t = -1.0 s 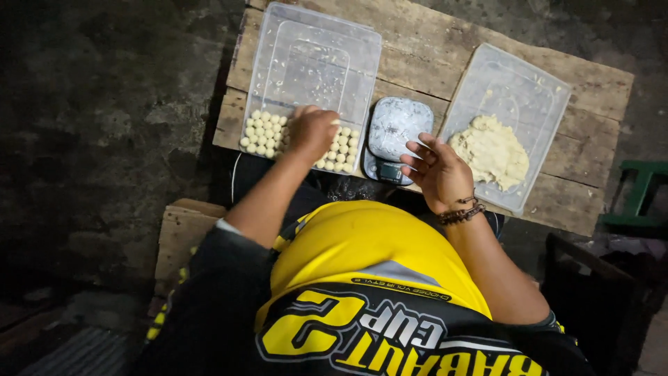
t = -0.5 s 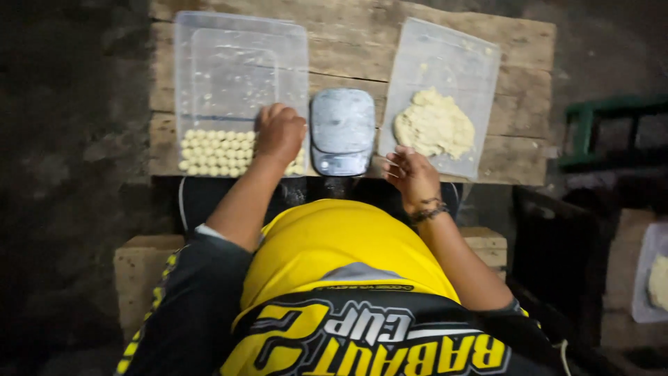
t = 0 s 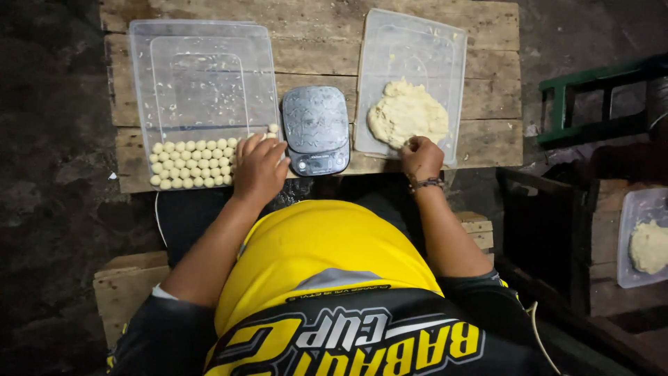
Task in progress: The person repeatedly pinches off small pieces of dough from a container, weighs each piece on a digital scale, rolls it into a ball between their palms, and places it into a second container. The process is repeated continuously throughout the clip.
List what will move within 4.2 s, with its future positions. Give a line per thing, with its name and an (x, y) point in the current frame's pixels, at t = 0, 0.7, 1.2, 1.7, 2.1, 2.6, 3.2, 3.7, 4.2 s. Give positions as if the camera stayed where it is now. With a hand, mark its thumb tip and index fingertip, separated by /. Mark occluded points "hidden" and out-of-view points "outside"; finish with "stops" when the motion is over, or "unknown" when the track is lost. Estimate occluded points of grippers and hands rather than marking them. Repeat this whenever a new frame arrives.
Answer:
small dough piece: hidden hidden hidden (384, 138) (323, 133) (328, 125) stops
left hand: (286, 157)/(285, 145) (283, 175)/(283, 166) (281, 175)/(282, 168) stops
right hand: (403, 147)/(411, 142) (401, 143)/(404, 139) (397, 142)/(398, 147) (389, 131)/(396, 131) (323, 137)/(329, 130) (338, 131)/(335, 125) (351, 128)/(352, 123) (388, 127)/(392, 123) (395, 123)/(394, 124)

